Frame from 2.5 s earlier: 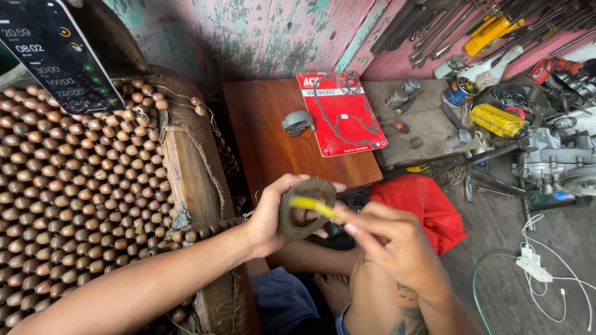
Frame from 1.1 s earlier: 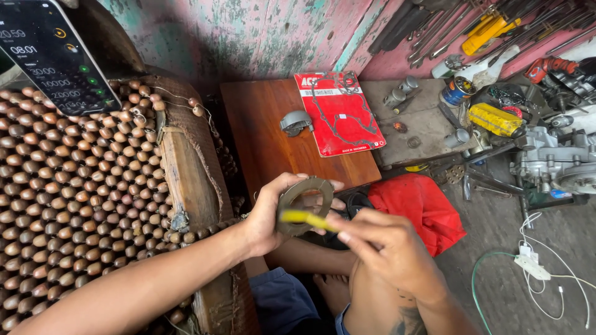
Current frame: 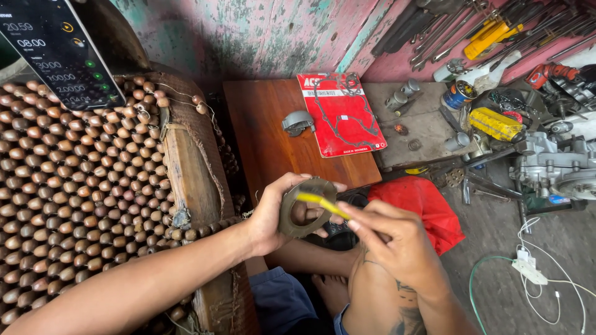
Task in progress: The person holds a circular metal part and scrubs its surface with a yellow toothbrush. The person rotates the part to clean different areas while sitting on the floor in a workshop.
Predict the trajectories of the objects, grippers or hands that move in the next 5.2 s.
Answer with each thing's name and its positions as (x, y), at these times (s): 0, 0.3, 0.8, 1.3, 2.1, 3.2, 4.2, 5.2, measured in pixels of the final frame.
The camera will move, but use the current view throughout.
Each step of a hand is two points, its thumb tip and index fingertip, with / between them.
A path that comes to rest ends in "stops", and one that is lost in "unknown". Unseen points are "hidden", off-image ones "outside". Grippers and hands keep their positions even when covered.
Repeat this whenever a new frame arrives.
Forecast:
yellow toothbrush: (335, 209) (324, 223) (329, 219) (332, 213) (322, 226) (329, 218) (326, 220) (322, 223)
right hand: (352, 224)/(340, 202) (344, 238)/(328, 216) (347, 234)/(335, 210) (349, 227)/(337, 204) (340, 238)/(324, 217) (345, 232)/(334, 209) (342, 233)/(328, 211) (340, 235)/(325, 213)

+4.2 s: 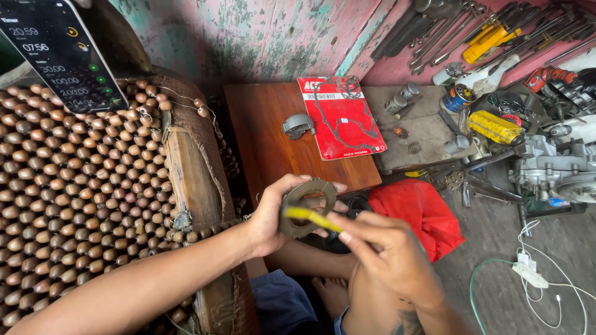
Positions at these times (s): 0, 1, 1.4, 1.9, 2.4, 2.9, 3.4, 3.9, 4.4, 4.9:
yellow toothbrush: (326, 222) (322, 225) (333, 217) (336, 215) (336, 213) (340, 211) (337, 213) (346, 206) (348, 203) (345, 208)
right hand: (342, 235)/(329, 213) (340, 237)/(325, 215) (344, 231)/(333, 205) (345, 228)/(334, 203) (347, 227)/(335, 202) (349, 226)/(339, 200) (348, 227)/(337, 201) (353, 221)/(345, 197) (357, 217)/(348, 193) (353, 222)/(345, 196)

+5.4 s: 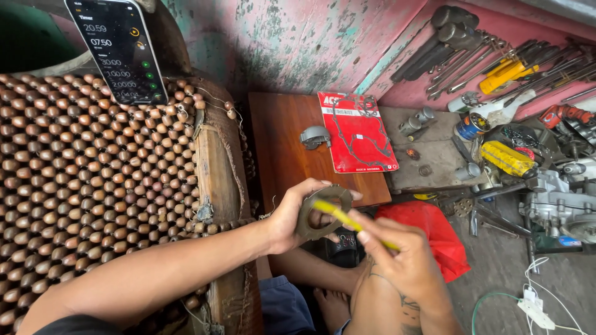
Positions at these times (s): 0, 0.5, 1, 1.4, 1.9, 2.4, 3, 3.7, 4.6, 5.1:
yellow toothbrush: (353, 223) (349, 227) (343, 232) (354, 221) (360, 219) (361, 215) (348, 227) (363, 215) (338, 236) (339, 235)
right hand: (362, 237)/(352, 210) (359, 240)/(348, 215) (352, 244)/(340, 220) (361, 234)/(352, 208) (366, 232)/(357, 208) (368, 229)/(360, 205) (355, 240)/(346, 216) (369, 229)/(361, 205) (348, 246)/(333, 227) (348, 247)/(335, 225)

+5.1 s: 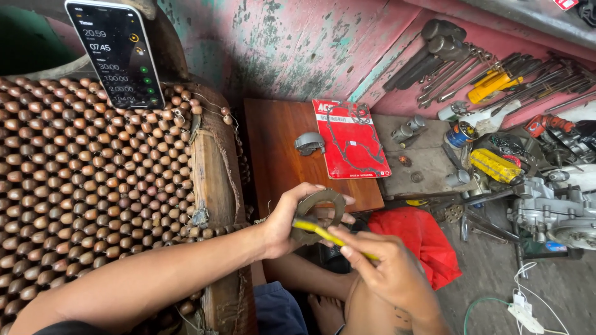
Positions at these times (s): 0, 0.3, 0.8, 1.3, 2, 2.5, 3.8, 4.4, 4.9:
yellow toothbrush: (333, 239) (334, 240) (333, 239) (334, 238) (338, 235) (338, 237) (337, 237) (351, 224) (351, 223)
right hand: (343, 251)/(330, 229) (343, 251)/(330, 230) (342, 251)/(329, 231) (343, 249)/(329, 227) (345, 246)/(332, 224) (345, 248)/(331, 225) (346, 248)/(335, 226) (359, 237)/(348, 214) (359, 235)/(348, 214)

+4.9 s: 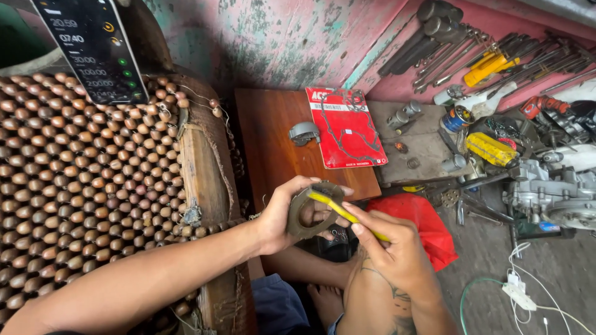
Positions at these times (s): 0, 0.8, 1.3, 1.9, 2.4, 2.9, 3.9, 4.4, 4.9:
circular metal ring plate: (315, 210) (314, 212) (314, 211) (313, 210) (314, 209) (311, 201) (294, 187) stops
yellow toothbrush: (347, 215) (345, 215) (345, 214) (329, 229) (343, 214) (360, 207) (347, 203) (336, 216) (337, 216)
left hand: (315, 180)/(355, 194) (313, 180)/(354, 195) (314, 179)/(354, 194) (313, 178)/(352, 193) (314, 177)/(355, 191) (301, 165)/(344, 175) (277, 153)/(315, 156) (273, 155)/(311, 152) (274, 156)/(310, 155)
right hand: (356, 227)/(344, 206) (354, 227)/(346, 205) (352, 228)/(341, 204) (339, 241)/(326, 218) (352, 227)/(341, 204) (375, 221)/(358, 200) (364, 218)/(347, 199) (353, 232)/(336, 206) (356, 233)/(341, 208)

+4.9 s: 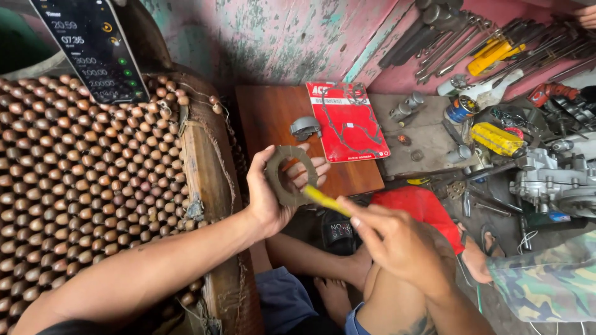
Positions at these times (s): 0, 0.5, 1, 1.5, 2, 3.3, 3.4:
circular metal ring plate: (291, 177) (291, 179) (289, 179) (288, 177) (289, 177) (308, 186) (309, 188)
yellow toothbrush: (337, 207) (344, 198) (343, 197) (335, 205) (328, 220) (349, 184) (346, 186)
left hand: (273, 149)/(309, 147) (275, 151)/(309, 152) (273, 149)/(305, 152) (270, 150)/(303, 148) (269, 150)/(303, 148) (292, 149)/(333, 169) (298, 151)/(336, 166)
right hand: (356, 223)/(341, 199) (363, 216)/(347, 190) (365, 210)/(345, 194) (357, 220)/(339, 196) (348, 231)/(328, 214) (363, 201)/(350, 176) (358, 203)/(347, 179)

